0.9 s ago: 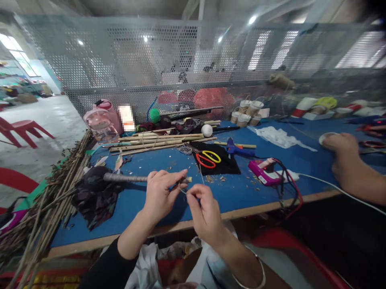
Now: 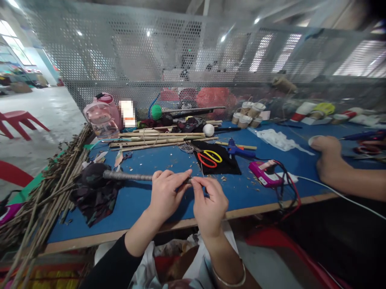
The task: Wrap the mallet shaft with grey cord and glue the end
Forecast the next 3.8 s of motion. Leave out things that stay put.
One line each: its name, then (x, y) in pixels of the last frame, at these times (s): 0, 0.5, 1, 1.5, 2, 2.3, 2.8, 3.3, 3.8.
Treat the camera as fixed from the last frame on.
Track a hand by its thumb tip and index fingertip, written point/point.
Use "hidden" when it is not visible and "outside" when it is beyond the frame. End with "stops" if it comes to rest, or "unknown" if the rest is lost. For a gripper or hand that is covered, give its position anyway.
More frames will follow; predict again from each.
mallet with black cloth head and grey-wrapped shaft: (134, 177) (132, 177) (132, 176) (134, 174) (135, 174) (135, 173) (138, 174) (142, 175) (139, 171)
thin grey cord: (192, 182) (189, 182) (188, 181) (197, 190) (189, 190) (185, 190) (191, 192) (214, 192) (193, 178)
left hand: (189, 183)/(191, 172) (187, 181)/(191, 174) (185, 180)/(188, 170) (188, 177)/(189, 168) (187, 176)/(188, 169) (188, 175)/(190, 168) (189, 178)/(186, 166) (193, 189)/(194, 183) (184, 176)/(191, 162)
right hand: (195, 181)/(192, 180) (191, 183)/(189, 184) (193, 186)/(188, 182) (201, 193)/(200, 193) unknown

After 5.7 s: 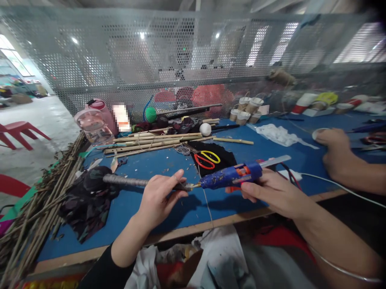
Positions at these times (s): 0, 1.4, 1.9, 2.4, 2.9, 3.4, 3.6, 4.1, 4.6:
thin grey cord: (207, 202) (207, 202) (207, 202) (201, 192) (188, 167) (185, 192) (201, 188) (188, 190) (204, 196)
blue hot glue gun: (232, 176) (242, 139) (239, 143) (235, 148) stops
left hand: (184, 193)/(184, 170) (185, 194)/(186, 172) (186, 196)/(187, 174) (185, 198)/(185, 175) (182, 195)/(172, 188) (182, 184)/(175, 185) (183, 188)/(173, 192) (184, 186)/(174, 191) (185, 192)/(173, 197)
right hand: (237, 181)/(240, 194) (241, 152)/(237, 141) (217, 150)/(215, 135) (180, 176)/(178, 181) (187, 156)/(188, 160) (190, 203)/(185, 205) (194, 171)/(189, 173) (192, 198)/(184, 199) (184, 179)/(189, 183)

